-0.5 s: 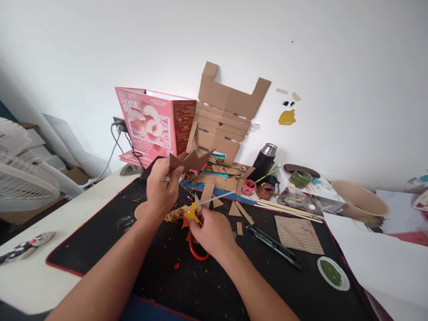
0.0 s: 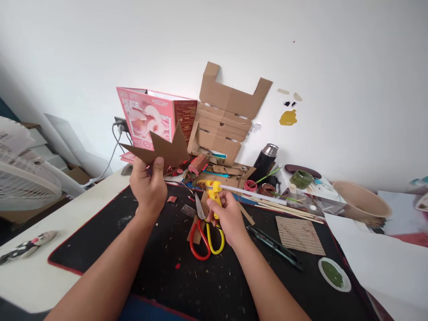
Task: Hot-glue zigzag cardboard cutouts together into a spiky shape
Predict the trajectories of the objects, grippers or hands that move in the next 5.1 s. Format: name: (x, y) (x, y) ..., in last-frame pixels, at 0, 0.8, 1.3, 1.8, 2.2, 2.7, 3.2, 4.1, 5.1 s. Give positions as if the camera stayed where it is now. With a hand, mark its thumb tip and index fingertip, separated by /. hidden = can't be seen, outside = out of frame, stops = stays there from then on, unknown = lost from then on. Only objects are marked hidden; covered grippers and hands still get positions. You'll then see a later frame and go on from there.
spiky zigzag cardboard cutout: (163, 152) (194, 164) stops
yellow hot glue gun: (213, 193) (244, 180) (246, 180) (245, 180) (239, 183) (240, 181) (246, 181) (249, 184) (250, 183)
left hand: (159, 158)/(158, 154) (182, 167)/(187, 167) (184, 167)/(189, 168) (183, 168)/(188, 167) (183, 168)/(188, 167) (185, 168)/(190, 168) (181, 166)/(187, 166) stops
right hand: (206, 198)/(217, 200) (242, 182)/(230, 186) (246, 183)/(231, 193) (246, 182)/(229, 191) (240, 187)/(222, 198) (241, 187)/(223, 196) (243, 184)/(227, 191) (240, 184)/(229, 197) (241, 182)/(230, 197)

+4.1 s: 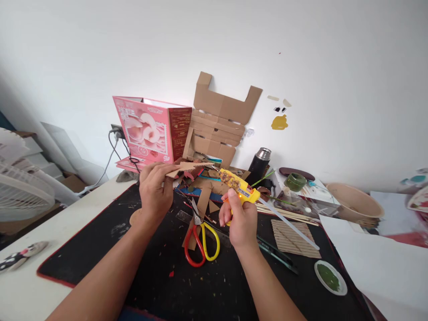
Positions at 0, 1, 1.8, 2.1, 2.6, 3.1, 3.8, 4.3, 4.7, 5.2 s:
spiky zigzag cardboard cutout: (187, 167) (188, 168) (189, 167) (188, 166) (188, 167) (189, 168) (188, 168) (165, 168) (172, 178) (181, 189)
yellow hot glue gun: (239, 187) (240, 187) (241, 186) (241, 186) (241, 186) (241, 187) (241, 187) (238, 187) (232, 191) (229, 192)
left hand: (171, 171)/(180, 168) (173, 171)/(181, 169) (173, 171)/(182, 170) (174, 170)/(181, 170) (174, 171)/(183, 170) (173, 170)/(182, 171) (174, 171)/(181, 170) (146, 162)/(156, 165) unknown
right hand: (231, 187)/(222, 201) (233, 186)/(223, 201) (233, 186)/(224, 202) (233, 186)/(224, 203) (234, 186)/(224, 201) (233, 187)/(223, 201) (233, 186)/(223, 201) (231, 187)/(220, 201) (224, 190)/(216, 204) (221, 193)/(212, 208)

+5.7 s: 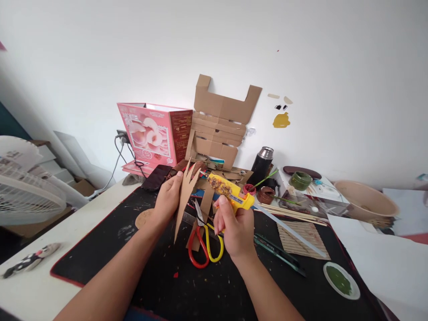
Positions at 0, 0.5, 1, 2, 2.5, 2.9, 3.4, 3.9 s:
left hand: (186, 170)/(190, 185) (186, 170)/(190, 185) (186, 171)/(190, 185) (187, 171)/(190, 186) (188, 172)/(187, 189) (191, 173)/(190, 189) (193, 174)/(193, 188) (196, 176)/(192, 189)

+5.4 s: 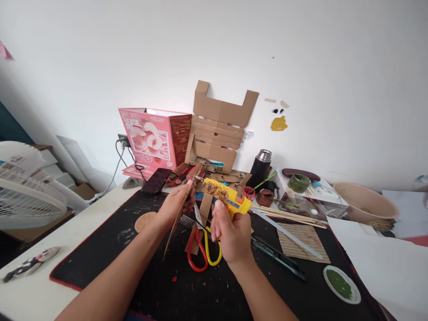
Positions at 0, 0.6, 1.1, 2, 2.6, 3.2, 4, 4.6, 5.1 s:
spiky zigzag cardboard cutout: (183, 202) (183, 201) (183, 201) (184, 201) (183, 201) (157, 180) (179, 191) (190, 198) (192, 199)
yellow hot glue gun: (228, 196) (228, 196) (228, 196) (229, 196) (224, 196) (188, 227) (175, 248) stops
left hand: (196, 183)/(191, 197) (196, 182)/(190, 197) (195, 182)/(190, 196) (194, 180)/(190, 197) (193, 180)/(189, 195) (148, 164)/(155, 174) (164, 172)/(168, 178) (179, 180)/(182, 183) (182, 181)/(184, 185)
right hand: (217, 199)/(214, 221) (218, 199)/(215, 222) (217, 200)/(214, 219) (218, 198)/(213, 218) (215, 199)/(211, 218) (193, 231)/(195, 230) (190, 224)/(190, 225) (218, 195)/(217, 194) (222, 192)/(220, 195)

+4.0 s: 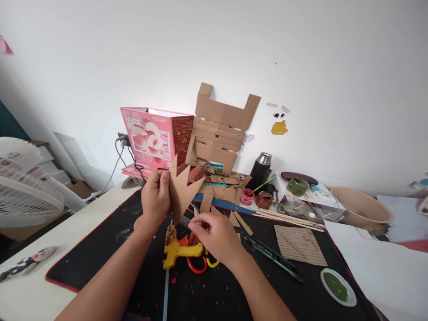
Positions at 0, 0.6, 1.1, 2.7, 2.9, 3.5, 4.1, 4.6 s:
spiky zigzag cardboard cutout: (181, 192) (191, 199) (193, 200) hidden (155, 197) (188, 194) (203, 188) (205, 179)
left hand: (167, 173)/(170, 178) (181, 181)/(183, 184) (183, 182)/(185, 186) unknown
right hand: (191, 225)/(190, 226) (220, 197)/(218, 196) (224, 194)/(222, 197) (188, 217)/(189, 226) (192, 213)/(184, 226) (210, 200)/(210, 214) (224, 193)/(221, 207) (216, 197)/(206, 207)

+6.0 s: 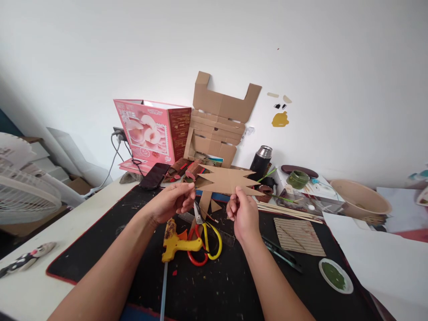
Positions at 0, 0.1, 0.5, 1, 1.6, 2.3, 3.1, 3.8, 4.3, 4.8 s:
left hand: (197, 184)/(193, 198) (198, 185)/(193, 199) (198, 187)/(193, 197) (197, 186)/(194, 195) (194, 183)/(187, 193) (196, 180)/(194, 196) (199, 188)/(188, 198) (199, 191)/(193, 197) (200, 192)/(195, 196) (195, 179)/(185, 194)

